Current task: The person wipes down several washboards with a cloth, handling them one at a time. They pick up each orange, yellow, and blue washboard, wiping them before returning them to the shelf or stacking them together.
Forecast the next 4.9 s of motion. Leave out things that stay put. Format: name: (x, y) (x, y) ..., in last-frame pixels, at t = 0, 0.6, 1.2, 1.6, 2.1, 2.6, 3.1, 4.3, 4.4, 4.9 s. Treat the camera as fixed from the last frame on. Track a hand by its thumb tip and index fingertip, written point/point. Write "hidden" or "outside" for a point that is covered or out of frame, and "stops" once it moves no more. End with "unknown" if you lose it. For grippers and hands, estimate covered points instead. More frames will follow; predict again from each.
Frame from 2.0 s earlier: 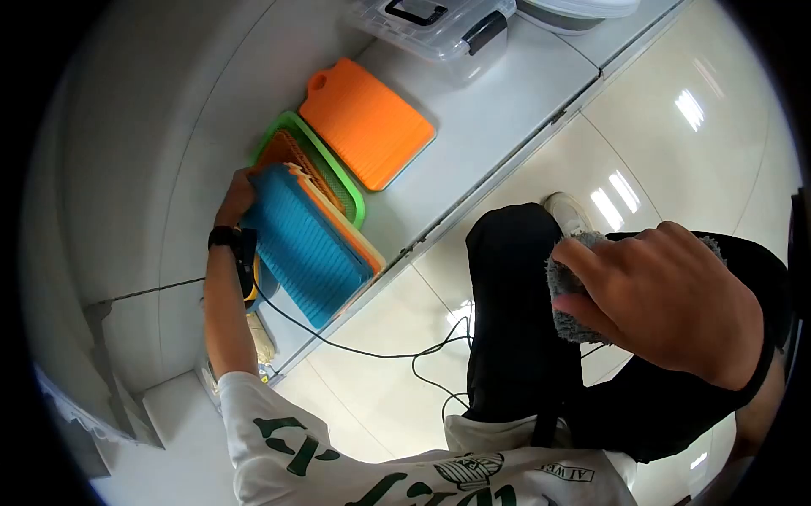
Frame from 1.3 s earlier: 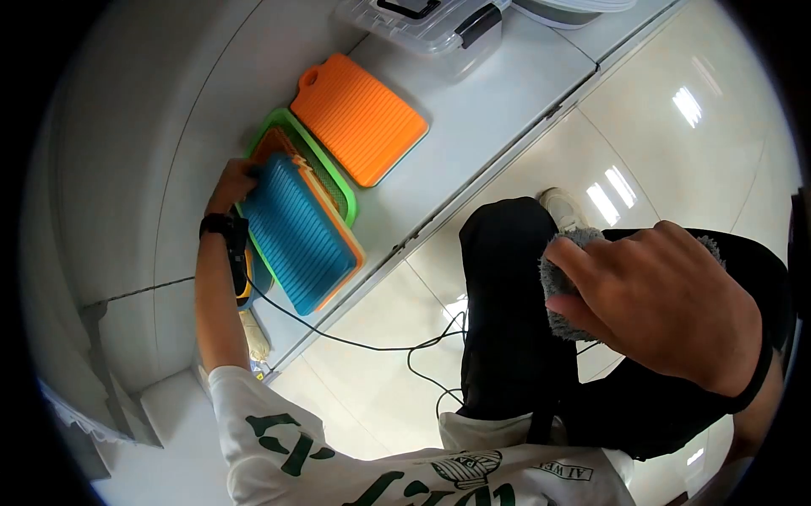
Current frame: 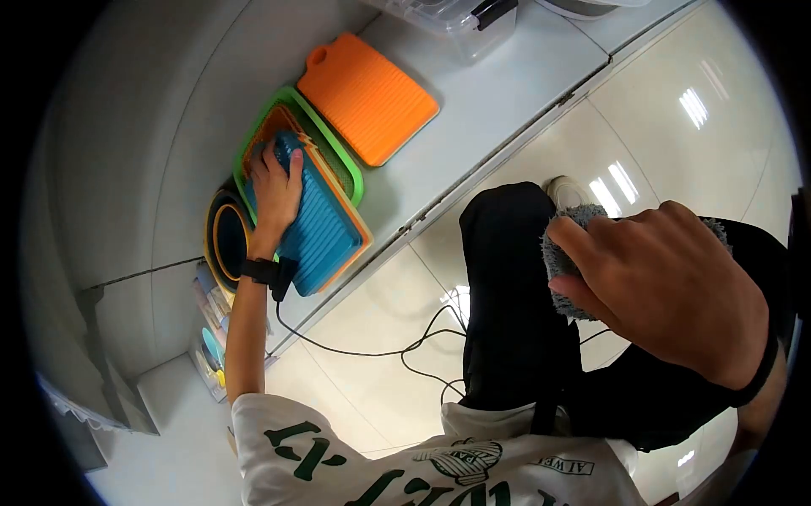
gray cloth: (568, 263) (573, 235) (692, 246) (663, 228) (578, 193) (508, 162) (511, 286) (490, 311) (502, 293) (493, 224)
left hand: (297, 149)/(271, 134) (300, 148)/(272, 132) (299, 144)/(272, 129) (294, 146)/(271, 130) (297, 150)/(272, 146) (300, 140)/(287, 139) (351, 86)/(361, 123) (339, 159)/(375, 176) (373, 158)/(396, 181) (398, 140)/(370, 113)
right hand: (571, 290)/(578, 240) (569, 239)/(574, 195) (701, 207)/(690, 193) (659, 198)/(656, 173) (547, 143)/(554, 128) (462, 120)/(470, 111) (427, 296)/(405, 254) (426, 306)/(425, 293) (440, 295)/(432, 272) (449, 246)/(445, 227)

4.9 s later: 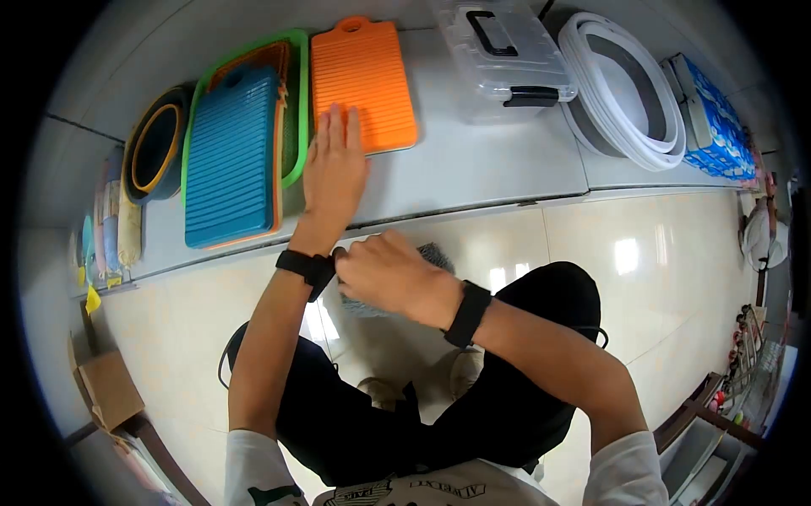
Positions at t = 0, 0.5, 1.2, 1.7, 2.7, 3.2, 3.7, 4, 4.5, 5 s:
gray cloth: (399, 281) (370, 270) (455, 131) (444, 97) (428, 90) (347, 178) (445, 103) (350, 146) (383, 125) (365, 142)
orange washboard: (364, 89) (359, 69) (353, 76) (356, 183) (332, 163) (400, 194) (317, 171) (328, 192) (307, 182) (292, 172)
left hand: (360, 150)/(354, 109) (330, 110)/(332, 81) (291, 144)/(311, 98) (307, 210)/(317, 181) (279, 196)/(252, 173) (344, 229)/(319, 169) (239, 210)/(232, 174) (285, 215)/(265, 178) (243, 219)/(237, 193) (235, 199)/(232, 176)
right hand: (346, 280)/(353, 259) (372, 289)/(364, 227) (472, 100)/(477, 119) (420, 171)/(436, 118) (423, 140)/(440, 87) (352, 233)/(352, 161) (429, 134)/(444, 108) (356, 208)/(366, 143) (385, 170)/(402, 123) (375, 185)/(386, 141)

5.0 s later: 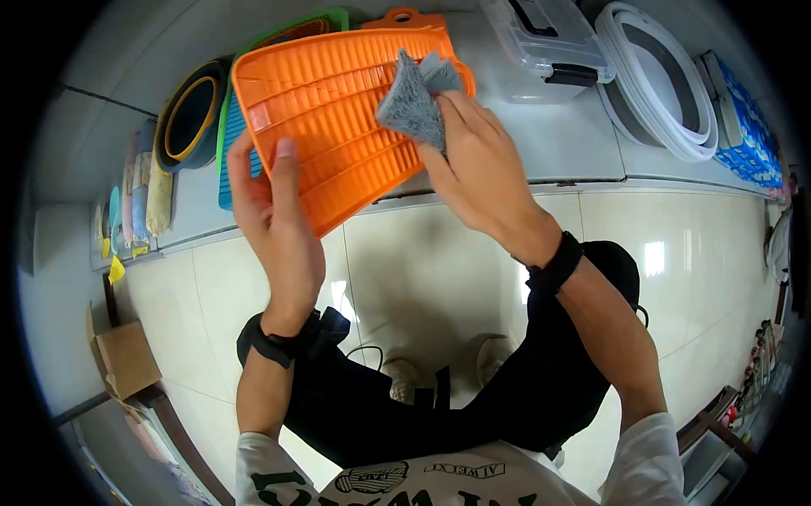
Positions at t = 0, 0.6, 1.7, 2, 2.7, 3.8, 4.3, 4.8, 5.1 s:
gray cloth: (416, 101) (334, 133) (388, 66) (308, 150) (463, 73) (388, 95) (495, 68) (457, 66) (427, 99)
orange washboard: (342, 124) (375, 83) (323, 120) (357, 80) (301, 127) (308, 112) (329, 117) (320, 112) (167, 72)
left hand: (283, 143)/(280, 123) (260, 131)/(281, 112) (234, 133)/(263, 112) (247, 149)/(261, 125) (208, 151)/(234, 128) (220, 151)/(244, 122) (225, 151)/(249, 129) (219, 140)/(234, 121) (169, 171)/(151, 158)
right hand: (424, 143)/(436, 102) (326, 218)/(327, 148) (431, 90)/(412, 50) (354, 196)/(311, 142) (502, 75)/(482, 25) (423, 134)/(404, 97) (504, 49)/(519, 50) (467, 71)/(474, 50) (437, 113)/(447, 73)

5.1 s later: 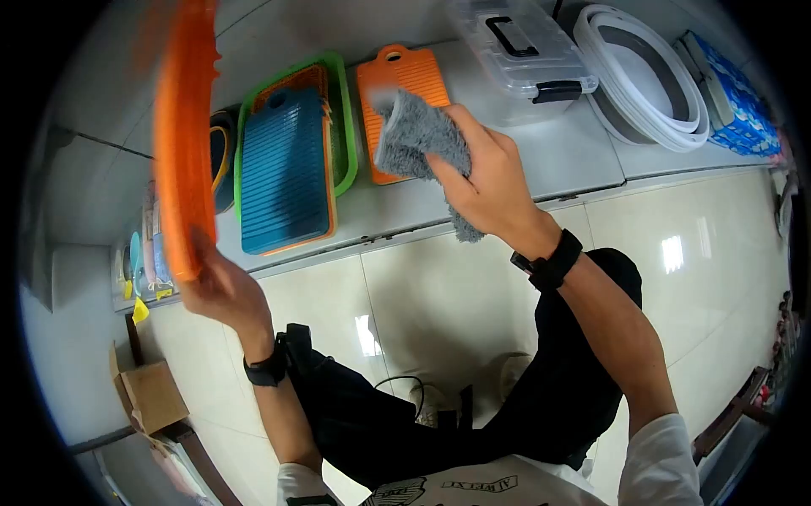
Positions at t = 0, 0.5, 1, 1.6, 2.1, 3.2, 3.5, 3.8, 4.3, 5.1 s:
gray cloth: (421, 142) (416, 154) (419, 166) (416, 186) (444, 206) (459, 216) (452, 216) (445, 215) (499, 158) (499, 172)
orange washboard: (185, 133) (272, 172) (270, 166) (280, 170) (280, 166) (280, 175) (282, 177) (283, 181) (282, 180) (285, 173)
left hand: (197, 222)/(179, 211) (267, 230)/(283, 190) (273, 219)/(288, 180) (306, 248)/(302, 195) (314, 206)/(291, 173) (281, 126)/(284, 99) (294, 113)/(275, 99) (292, 123)/(275, 101) (293, 113)/(277, 98) (304, 96)/(284, 81)
right hand: (431, 154)/(435, 115) (432, 174)/(435, 135) (437, 183)/(439, 143) (435, 198)/(433, 164) (453, 205)/(452, 177) (462, 245)/(456, 182) (460, 245)/(454, 183) (456, 228)/(447, 189) (485, 148)/(494, 130) (494, 155)/(509, 151)

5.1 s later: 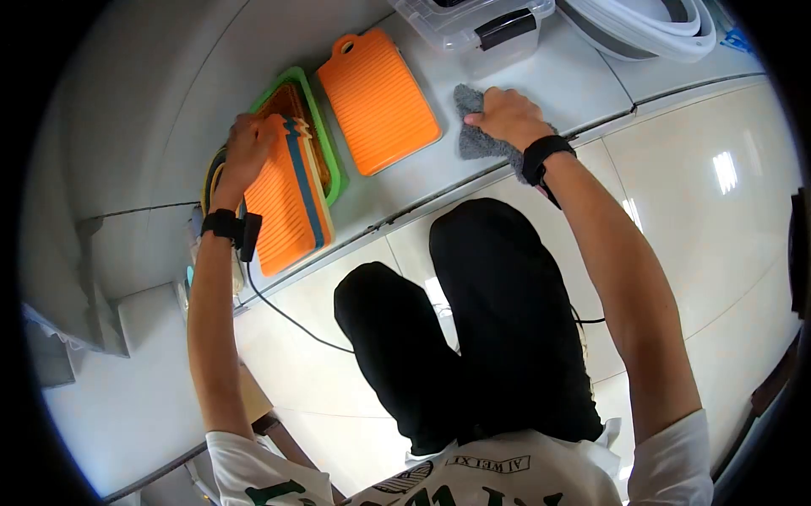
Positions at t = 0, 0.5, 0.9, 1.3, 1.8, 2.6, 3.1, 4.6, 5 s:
gray cloth: (482, 130) (479, 124) (477, 125) (479, 124) (493, 134) (507, 251) (510, 337) (415, 256) (409, 170)
orange washboard: (378, 102) (379, 92) (357, 66) (313, 61) (457, 298) (473, 277) (483, 256) (457, 242) (474, 237)
left hand: (271, 124)/(252, 115) (403, 152)/(386, 101) (360, 113)/(364, 81) (275, 131)/(282, 87) (466, 380)/(486, 359) (552, 389)/(570, 363) (529, 367)/(546, 351) (367, 260)/(415, 230) (425, 256)/(428, 234)
right hand: (468, 116)/(488, 104) (463, 112)/(484, 100) (464, 111)/(483, 99) (463, 107)/(485, 97) (463, 105)/(490, 102) (534, 316)/(501, 278) (525, 420)/(493, 383) (432, 298)/(391, 243) (402, 201)/(394, 151)

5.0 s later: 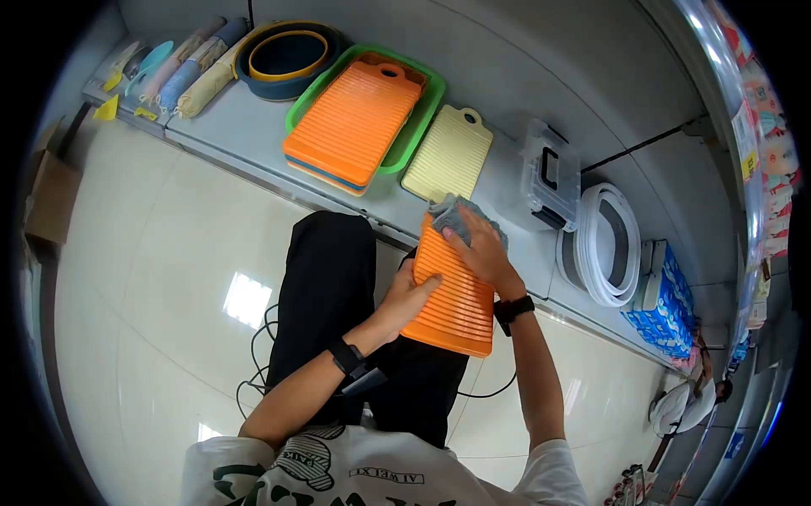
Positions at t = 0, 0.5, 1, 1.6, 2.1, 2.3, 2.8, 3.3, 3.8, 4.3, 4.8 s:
gray cloth: (463, 221) (474, 253) (464, 269) (562, 259) (352, 326) (363, 297) (379, 247) (370, 345) (415, 206) (341, 362) (434, 230)
orange washboard: (454, 285) (448, 291) (451, 289) (482, 277) (373, 232) (408, 228) (374, 267) (401, 230) (400, 286) (391, 233) (387, 266)
left hand: (441, 270)/(434, 260) (444, 280)/(438, 270) (444, 282)/(437, 271) (451, 276)/(451, 277) (383, 286)/(419, 275) (386, 281)/(422, 272) (398, 306)/(406, 343) (374, 276)/(426, 278) (425, 300)/(462, 326) (372, 291)/(409, 284) (403, 285)/(430, 309)
right hand: (447, 231)/(460, 203) (461, 272)/(474, 239) (452, 296)/(465, 258) (577, 262)/(548, 240) (354, 378)/(319, 332) (353, 358)/(339, 297) (372, 290)/(375, 237) (377, 365)/(337, 337) (418, 237)/(423, 192) (353, 401)/(323, 358) (419, 244)/(428, 221)

